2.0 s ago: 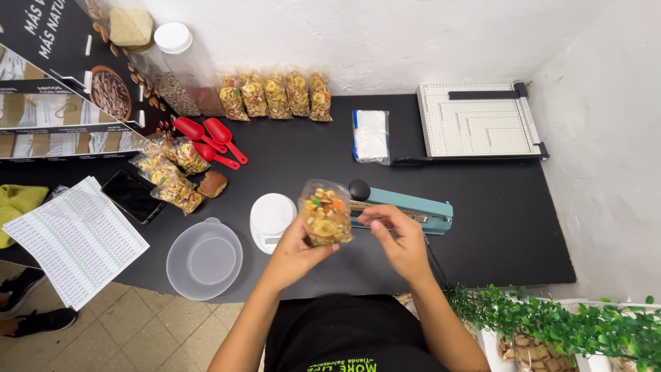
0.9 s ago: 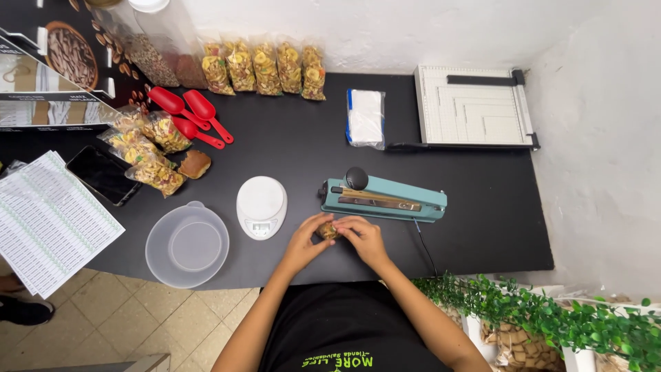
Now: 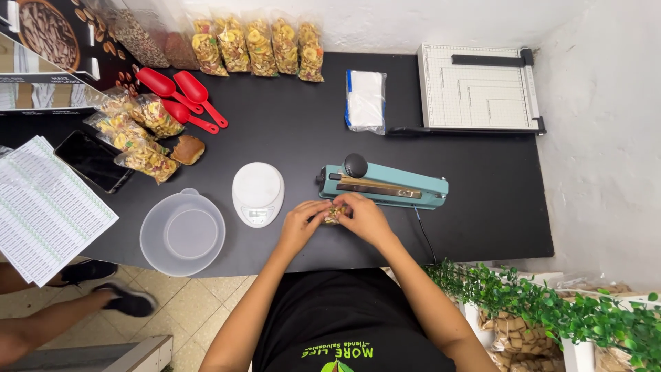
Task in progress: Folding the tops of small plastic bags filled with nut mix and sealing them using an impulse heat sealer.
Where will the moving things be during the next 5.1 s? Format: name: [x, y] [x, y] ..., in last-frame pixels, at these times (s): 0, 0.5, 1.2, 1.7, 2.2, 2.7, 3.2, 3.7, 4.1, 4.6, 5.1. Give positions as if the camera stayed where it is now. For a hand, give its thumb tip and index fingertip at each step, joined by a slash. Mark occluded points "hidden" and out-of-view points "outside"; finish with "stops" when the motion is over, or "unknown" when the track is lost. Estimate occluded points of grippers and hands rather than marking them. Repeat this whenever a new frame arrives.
clear plastic bag of nut mix: [334, 214] [332, 215] [332, 211] [332, 212] [329, 216] [330, 209] [338, 211] [352, 222] [336, 225] [316, 225] [330, 202]
left hand: [328, 213]/[332, 205] [325, 209]/[327, 208] [333, 213]/[329, 196] [335, 207]/[336, 203] [325, 205]/[330, 203] [322, 200]/[324, 202] [341, 208]/[338, 204] [355, 214]/[352, 213] [344, 209]/[341, 209] [316, 193]/[317, 188] [321, 196]/[321, 194]
right hand: [338, 218]/[336, 205] [346, 212]/[341, 205] [338, 205]/[338, 205] [340, 210]/[339, 205] [343, 206]/[339, 198] [344, 205]/[343, 201] [352, 205]/[349, 203] [347, 221]/[347, 201] [327, 234]/[332, 204] [308, 237]/[312, 205] [319, 212]/[326, 187]

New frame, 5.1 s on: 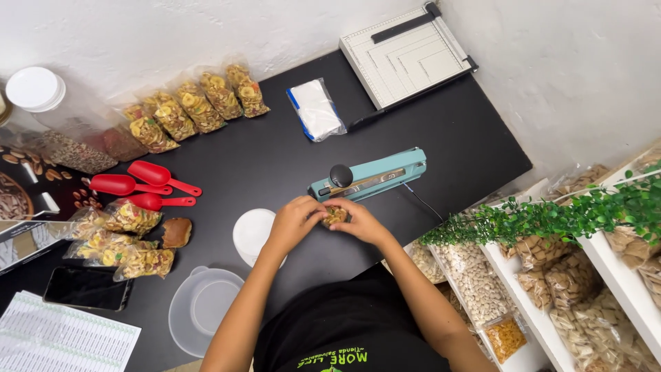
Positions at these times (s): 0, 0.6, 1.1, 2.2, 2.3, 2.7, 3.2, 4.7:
clear plastic bag of nut mix: [335, 216] [334, 215] [335, 218] [330, 237] [330, 239] [329, 238] [300, 241] [285, 262]
left hand: [325, 215]/[324, 213] [326, 205]/[325, 204] [332, 212]/[330, 211] [342, 273]/[335, 229] [342, 276]/[335, 231] [341, 282]/[333, 231] [317, 259]/[316, 223] [317, 279]/[289, 237]
right hand: [329, 229]/[324, 204] [344, 206]/[343, 203] [345, 206]/[343, 206] [348, 209]/[361, 214] [349, 210]/[363, 214] [344, 210]/[359, 216] [350, 247]/[350, 226] [321, 288]/[322, 285]

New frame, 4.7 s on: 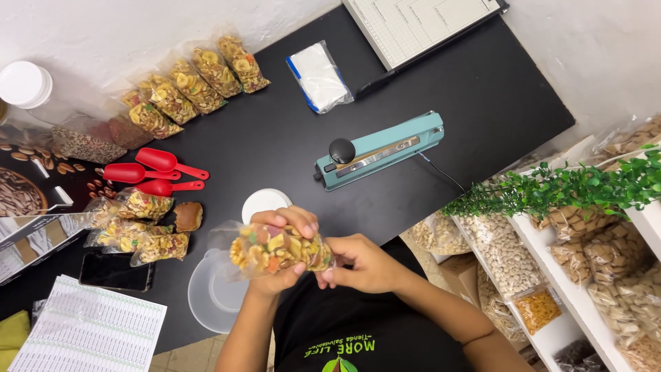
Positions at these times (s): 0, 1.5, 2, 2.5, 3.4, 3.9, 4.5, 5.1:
clear plastic bag of nut mix: [277, 251] [307, 207] [301, 202] [284, 203] [285, 213] [289, 214] [304, 216] [312, 216]
left hand: [311, 268]/[278, 225] [325, 227]/[303, 189] [314, 215]/[291, 176] [288, 210]/[283, 184] [294, 234]/[285, 189] [307, 232]/[283, 185] [325, 243]/[300, 191] [324, 237]/[301, 196]
right hand: [316, 276]/[319, 273] [334, 217]/[318, 212] [316, 244]/[331, 219] [317, 245]/[320, 229] [331, 241]/[330, 245] [324, 237]/[318, 234] [337, 227]/[327, 223] [326, 241]/[323, 219]

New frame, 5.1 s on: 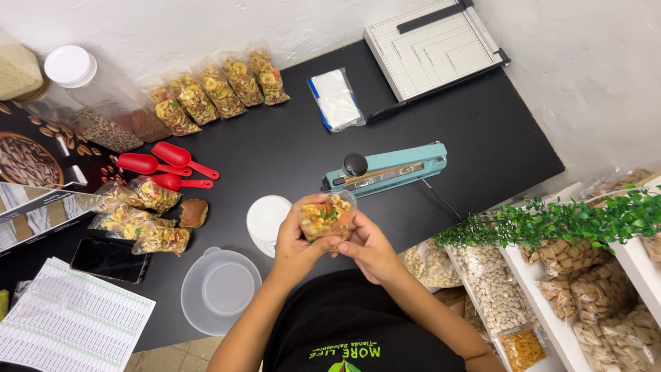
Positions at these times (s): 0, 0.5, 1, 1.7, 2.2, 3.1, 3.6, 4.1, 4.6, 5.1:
clear plastic bag of nut mix: [326, 218] [303, 218] [305, 208] [308, 209] [304, 202] [339, 215] [351, 221] [347, 217] [344, 219] [340, 221]
left hand: [337, 238]/[320, 197] [322, 230]/[303, 194] [323, 218]/[309, 187] [305, 214]/[299, 185] [304, 202]/[296, 178] [341, 236]/[337, 191] [343, 225]/[340, 203] [332, 226]/[344, 221] [335, 220]/[335, 220] [333, 215]/[335, 216]
right hand: [336, 245]/[334, 224] [328, 266]/[342, 250] [323, 254]/[328, 246] [326, 247]/[336, 239] [332, 239]/[338, 225] [333, 234]/[340, 200] [345, 230]/[349, 202] [339, 227]/[339, 203] [346, 229]/[344, 216] [348, 226]/[346, 222]

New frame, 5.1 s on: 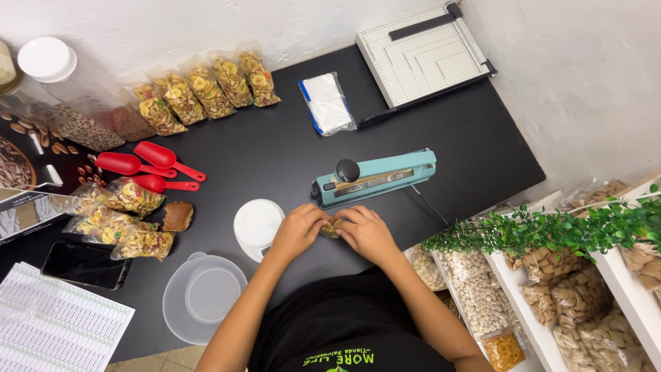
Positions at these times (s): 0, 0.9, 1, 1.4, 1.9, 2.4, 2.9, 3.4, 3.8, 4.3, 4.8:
left hand: [324, 221]/[325, 222] [327, 231]/[328, 214] [331, 231]/[333, 217] [331, 220]/[333, 221] [326, 213]/[328, 215] [325, 215]/[326, 217] [317, 217]/[320, 219] [317, 224]/[325, 223] [314, 232]/[323, 228] stops
right hand: [338, 232]/[337, 228] [340, 227]/[336, 229] [342, 226]/[338, 225] [344, 220]/[342, 212] [334, 222]/[334, 203] [339, 217]/[332, 214] [340, 217]/[335, 219] [337, 222]/[330, 219] [336, 224]/[329, 223] [327, 236]/[327, 228] [334, 240]/[335, 232]

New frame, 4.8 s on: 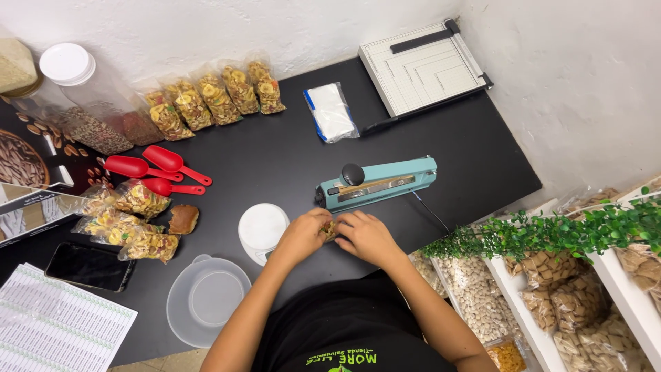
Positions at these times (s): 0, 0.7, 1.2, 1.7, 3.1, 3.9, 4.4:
left hand: [323, 233]/[330, 221] [323, 232]/[333, 222] [321, 229]/[333, 217] [316, 229]/[329, 218] [332, 248]/[329, 225] [333, 234]/[331, 228] [329, 225]/[325, 224]
right hand: [338, 242]/[339, 234] [338, 238]/[338, 234] [330, 239]/[328, 232] [328, 237]/[323, 233] [342, 233]/[350, 232] [341, 236]/[339, 235] [345, 232]/[348, 220]

